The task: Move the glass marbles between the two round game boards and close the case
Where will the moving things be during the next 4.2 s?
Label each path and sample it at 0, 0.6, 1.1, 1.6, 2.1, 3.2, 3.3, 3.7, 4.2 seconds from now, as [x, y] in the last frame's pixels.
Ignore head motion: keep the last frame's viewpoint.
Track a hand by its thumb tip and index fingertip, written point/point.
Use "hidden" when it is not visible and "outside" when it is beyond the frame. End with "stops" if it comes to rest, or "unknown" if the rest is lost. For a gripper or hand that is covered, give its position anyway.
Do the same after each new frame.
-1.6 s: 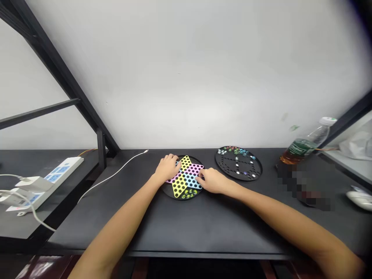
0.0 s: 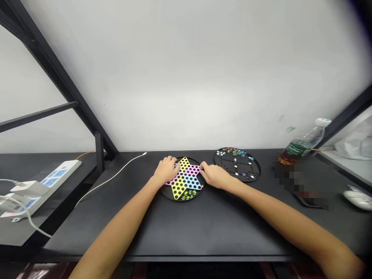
handful of blue glass marbles: hidden hidden hidden [219, 149] [241, 147] [236, 150] hidden hidden hidden
right hand: [201, 171]/[202, 171] [202, 173]/[203, 173] [200, 175]/[201, 175] [218, 146]/[216, 150] [236, 142]/[237, 146] [232, 148]/[235, 153] [228, 150]/[231, 153] [225, 154]/[227, 154] [227, 151]/[231, 151]

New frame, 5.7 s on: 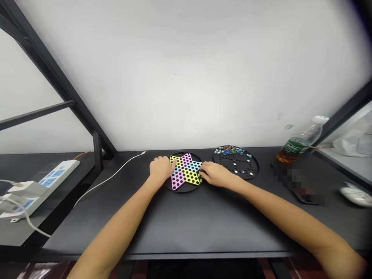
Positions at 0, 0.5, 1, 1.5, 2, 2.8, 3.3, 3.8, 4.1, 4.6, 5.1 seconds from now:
handful of yellow-green glass marbles: [200, 177] [200, 178] [199, 178] [198, 179] [198, 181] [232, 144] [238, 151] [238, 152] [238, 152] [241, 148] [243, 151]
left hand: [175, 160]/[167, 162] [178, 162]/[176, 161] [177, 162]/[176, 161] [177, 162]/[176, 160] [177, 162]/[176, 161] [177, 162]/[176, 161] [177, 162]/[176, 161] [177, 162]/[176, 161] [177, 162]/[176, 161] [177, 162]/[176, 160] [181, 163]/[180, 162]
right hand: [200, 173]/[201, 173] [196, 171]/[199, 173] [197, 171]/[200, 174] [195, 171]/[199, 178] [194, 173]/[198, 181] [226, 137]/[229, 142] [236, 150]/[239, 155] [235, 152]/[238, 154] [235, 151]/[237, 152] [238, 147]/[240, 149] [206, 169]/[204, 171]

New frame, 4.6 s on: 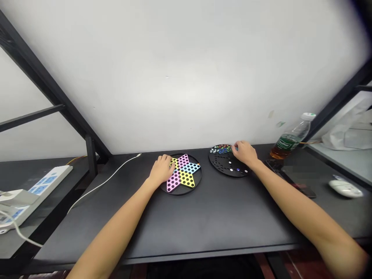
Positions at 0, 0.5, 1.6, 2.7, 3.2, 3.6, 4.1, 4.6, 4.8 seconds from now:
round Chinese checkers board with colorful star: [180, 174] [182, 177] [184, 182] [176, 170] [175, 170] [176, 167] stops
left hand: [173, 163]/[172, 162] [176, 164]/[176, 163] [179, 168]/[181, 166] [164, 158]/[166, 157] [153, 167]/[157, 162] [154, 167]/[157, 160] [152, 167]/[154, 159] unknown
right hand: [233, 146]/[234, 148] [202, 169]/[200, 172] [205, 182]/[208, 180] [199, 169]/[197, 168] [200, 169]/[195, 163] [199, 165]/[196, 158] [196, 158]/[196, 151] stops

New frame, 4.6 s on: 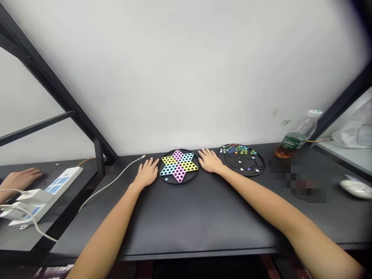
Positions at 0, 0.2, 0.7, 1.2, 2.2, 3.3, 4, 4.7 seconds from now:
handful of white-swirled glass marbles: [224, 150] [224, 150] [224, 150] [224, 150] [224, 150] [226, 151] [232, 143] [227, 146]
right hand: [199, 158]/[199, 151] [199, 159]/[199, 151] [199, 159]/[199, 152] [199, 159]/[199, 152] [204, 163]/[202, 156] [225, 152]/[223, 150] [229, 142]/[230, 142] [225, 144]/[226, 145]

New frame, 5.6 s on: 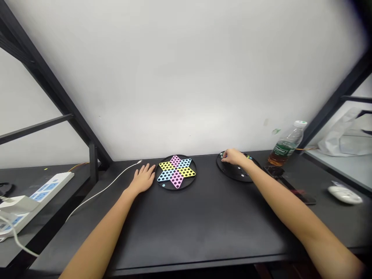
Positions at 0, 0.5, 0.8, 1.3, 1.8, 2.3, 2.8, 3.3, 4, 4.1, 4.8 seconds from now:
handful of white-swirled glass marbles: [224, 157] [233, 149] [236, 150] [224, 156] [235, 149] [225, 155] [235, 148] [224, 152] [225, 152] [222, 154] [184, 177]
right hand: [223, 160]/[224, 160] [229, 145]/[233, 146] [232, 145]/[234, 147] [221, 158]/[222, 157] [232, 144]/[234, 145] [223, 157]/[225, 156] [231, 145]/[233, 147] [221, 154]/[222, 154] [223, 146]/[224, 149] [218, 148]/[220, 151] [176, 180]/[182, 179]

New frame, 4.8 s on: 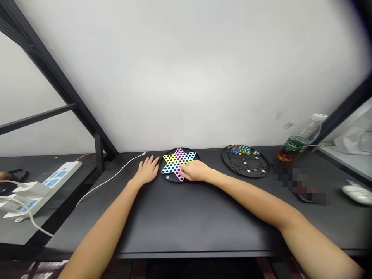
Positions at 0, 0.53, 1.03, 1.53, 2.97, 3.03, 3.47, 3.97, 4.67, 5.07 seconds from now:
handful of blue glass marbles: [236, 152] [236, 152] [236, 152] [236, 152] [249, 144] [250, 144] [238, 148] [244, 143] [232, 150] [239, 143]

